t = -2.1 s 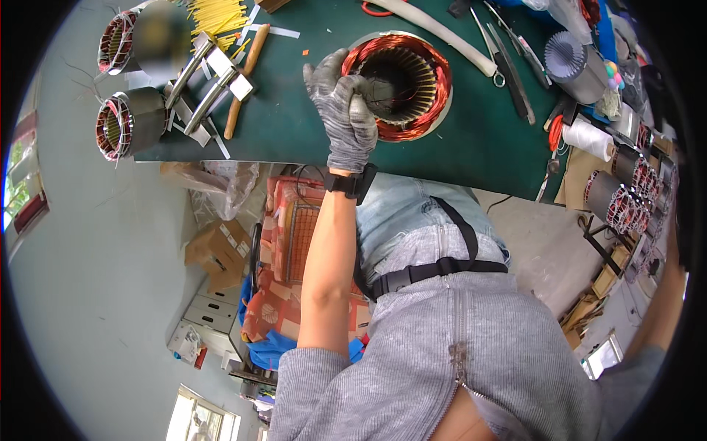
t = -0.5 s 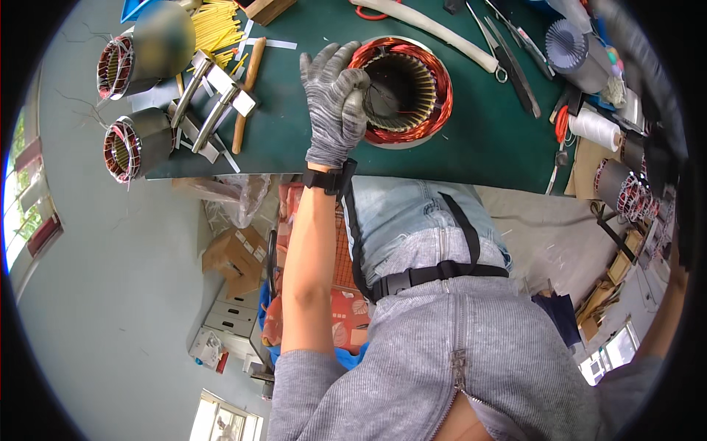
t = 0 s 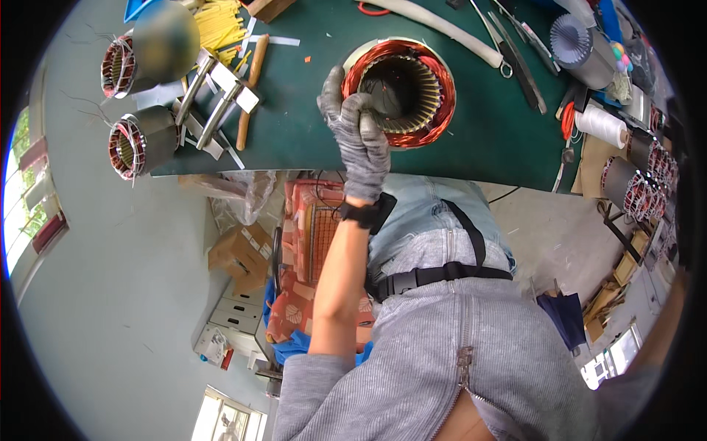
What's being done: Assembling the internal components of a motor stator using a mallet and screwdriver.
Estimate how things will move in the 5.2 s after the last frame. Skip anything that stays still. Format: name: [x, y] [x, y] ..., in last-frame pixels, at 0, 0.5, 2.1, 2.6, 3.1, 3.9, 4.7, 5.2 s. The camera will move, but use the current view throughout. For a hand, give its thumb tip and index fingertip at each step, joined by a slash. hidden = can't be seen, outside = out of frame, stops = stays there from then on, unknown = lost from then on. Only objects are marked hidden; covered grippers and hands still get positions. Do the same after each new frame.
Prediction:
stator with copper windings: [399, 93] [383, 98] [382, 100] [382, 104] [381, 99] [389, 97] [410, 91] [375, 97]
left hand: [369, 111]/[373, 94] [348, 103]/[353, 100] [346, 103]/[352, 87] [344, 117]/[357, 101] [338, 96]/[351, 94] [351, 104]/[359, 89] [355, 91]/[366, 73] [343, 89]/[351, 88]

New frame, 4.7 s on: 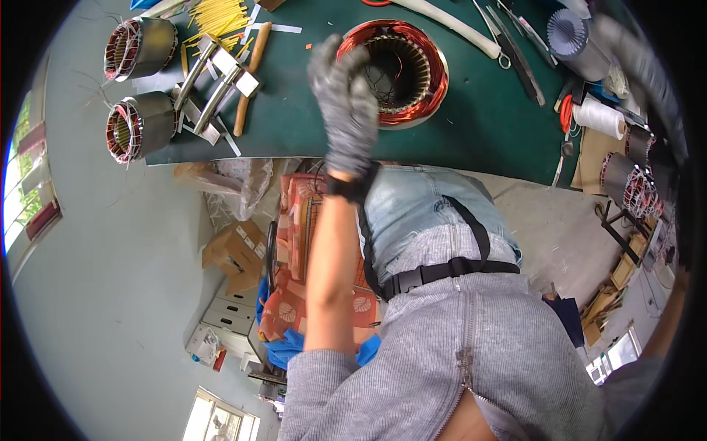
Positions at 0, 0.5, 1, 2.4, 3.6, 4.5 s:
stator with copper windings: [392, 74] [358, 84] stops
white mallet with green handle: hidden hidden [469, 114] [466, 81] stops
long metal rod with ring end: [489, 31] [489, 31] [489, 31] [442, 3] [451, 271] [455, 204]
left hand: [337, 79]/[348, 62] [325, 80]/[333, 80] [362, 110]/[352, 90] [327, 239]/[319, 232] [257, 318]/[248, 306] [274, 225]/[270, 229]
right hand: [586, 76]/[568, 32] [569, 88]/[550, 62] [499, 171]/[505, 156] [466, 50]/[466, 39] [436, 283]/[437, 281] [447, 211]/[448, 204]

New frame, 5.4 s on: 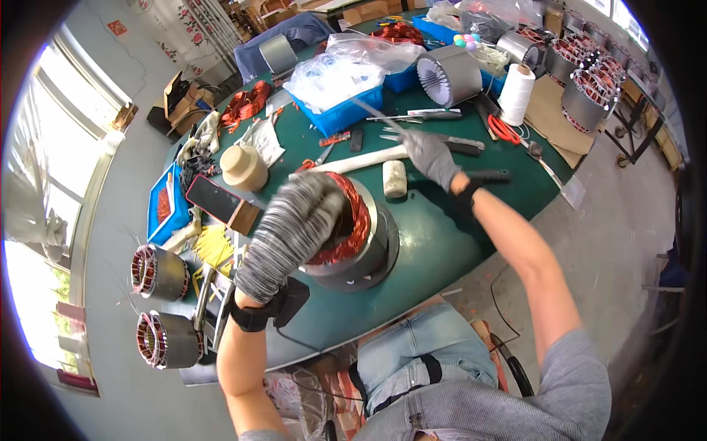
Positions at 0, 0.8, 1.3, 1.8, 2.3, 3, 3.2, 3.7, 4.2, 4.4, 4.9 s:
stator with copper windings: [342, 229] [334, 233] [331, 215] [317, 213] [324, 214] [329, 224] [334, 223] [317, 216] [326, 220] [309, 223] [347, 216]
long metal rod with ring end: [390, 122] [353, 148] [443, 166] [397, 184] [427, 231] [423, 213] [426, 214] [442, 216] [436, 217] [411, 216] [442, 198]
small dark green pad: [357, 140] [368, 144] [430, 232] [375, 229] [380, 241] [382, 230] [397, 232] [395, 224] [382, 233] [369, 234] [391, 231]
dark round turntable: [378, 248] [388, 238] [384, 247] [383, 249] [391, 244] [376, 252] [378, 261] [394, 244] [394, 241] [394, 241] hidden
left hand: [328, 196]/[336, 184] [353, 247]/[348, 253] [347, 258]/[330, 243] [357, 261]/[361, 241] [359, 266]/[367, 248] [290, 223]/[308, 217] [282, 216]/[301, 213] [379, 229]/[378, 209] [369, 256]/[370, 237] [363, 258]/[367, 238] [351, 248]/[346, 221]
right hand: [417, 134]/[412, 129] [373, 143]/[368, 140] [425, 216]/[426, 212] [405, 232]/[399, 216] [480, 246]/[459, 227] [447, 221]/[457, 221] [444, 219]/[452, 223] [494, 227]/[474, 210] [492, 221]/[467, 208] [481, 219]/[453, 207] [469, 197]/[473, 199]

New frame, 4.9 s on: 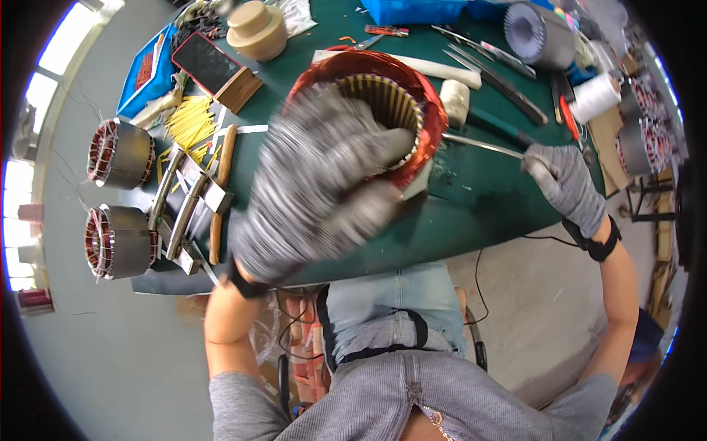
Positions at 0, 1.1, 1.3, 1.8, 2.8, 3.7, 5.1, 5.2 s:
stator with copper windings: [370, 123] [375, 133] [376, 130] [366, 123] [351, 127] [393, 125] [370, 121] [362, 122]
long metal rod with ring end: [497, 149] [504, 192] [489, 201] [484, 182] hidden [493, 200] hidden hidden
small dark green pad: [446, 171] [445, 159] [415, 176] [418, 183] hidden [435, 166] [507, 205] [510, 207]
left hand: [384, 178]/[389, 134] [434, 179]/[450, 166] [386, 192]/[416, 180] [393, 206]/[415, 184] [352, 155]/[332, 160] [415, 188]/[433, 169] [380, 176]/[360, 167] [373, 171]/[356, 159]
right hand: [532, 165]/[531, 168] [547, 231]/[540, 203] [534, 242]/[522, 216] [549, 207]/[522, 191] [523, 175]/[522, 184] [537, 240]/[529, 216] [513, 177]/[504, 185] [504, 168]/[503, 183]

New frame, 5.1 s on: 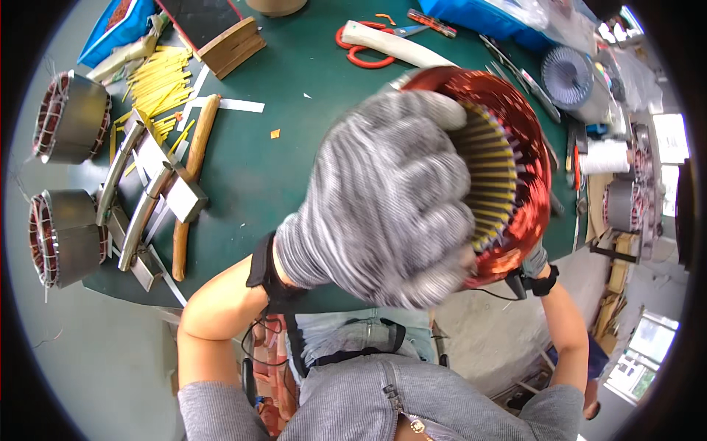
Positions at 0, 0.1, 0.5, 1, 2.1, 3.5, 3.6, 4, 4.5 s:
stator with copper windings: [470, 176] [494, 201] [530, 221] [494, 196] [499, 216] [474, 182] [488, 182] [522, 202] [474, 188]
long metal rod with ring end: hidden hidden [560, 177] [521, 256] [534, 194] [529, 263] [542, 265] [519, 228] [545, 213]
small dark green pad: [509, 243] [510, 244] [513, 180] [459, 211] [505, 222] [434, 210] [443, 213] [485, 214] [505, 231]
left hand: [484, 268]/[431, 224] [474, 257]/[428, 211] [485, 203]/[503, 193] [414, 234]/[457, 227] [434, 194]/[399, 175] [390, 235]/[436, 220] [399, 235]/[444, 217] [444, 233]/[475, 218] [443, 232]/[419, 220]
right hand: [523, 220]/[504, 218] [516, 208]/[505, 217] [576, 224]/[565, 221] [529, 286]/[532, 267] [547, 213]/[542, 224] [544, 278]/[551, 261] [557, 283]/[563, 266] [535, 262]/[537, 244] [559, 229]/[560, 238]

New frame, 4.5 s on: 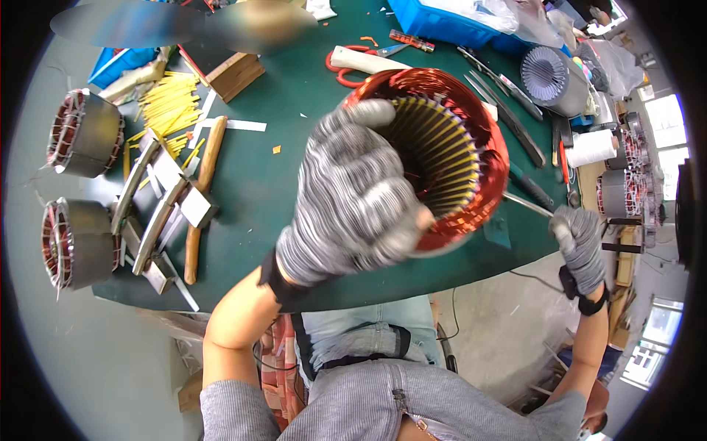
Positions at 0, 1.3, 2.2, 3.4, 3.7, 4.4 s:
stator with copper windings: [425, 160] [373, 141] [391, 130] [442, 210] [421, 196] [425, 199]
long metal rod with ring end: [534, 207] [544, 142] stops
small dark green pad: [497, 228] [521, 196] stops
dark round turntable: [453, 228] [453, 228] [378, 205] [415, 228] stops
left hand: [425, 218]/[401, 206] [286, 146]/[310, 127] [310, 136]/[321, 128] [342, 204]/[347, 133] [419, 257]/[436, 250] [431, 298]/[440, 274]
right hand: [549, 220]/[552, 231] [478, 196]/[514, 141] [433, 163]/[429, 136] [479, 192]/[474, 171] [555, 53]/[550, 42] [522, 30]/[520, 25]

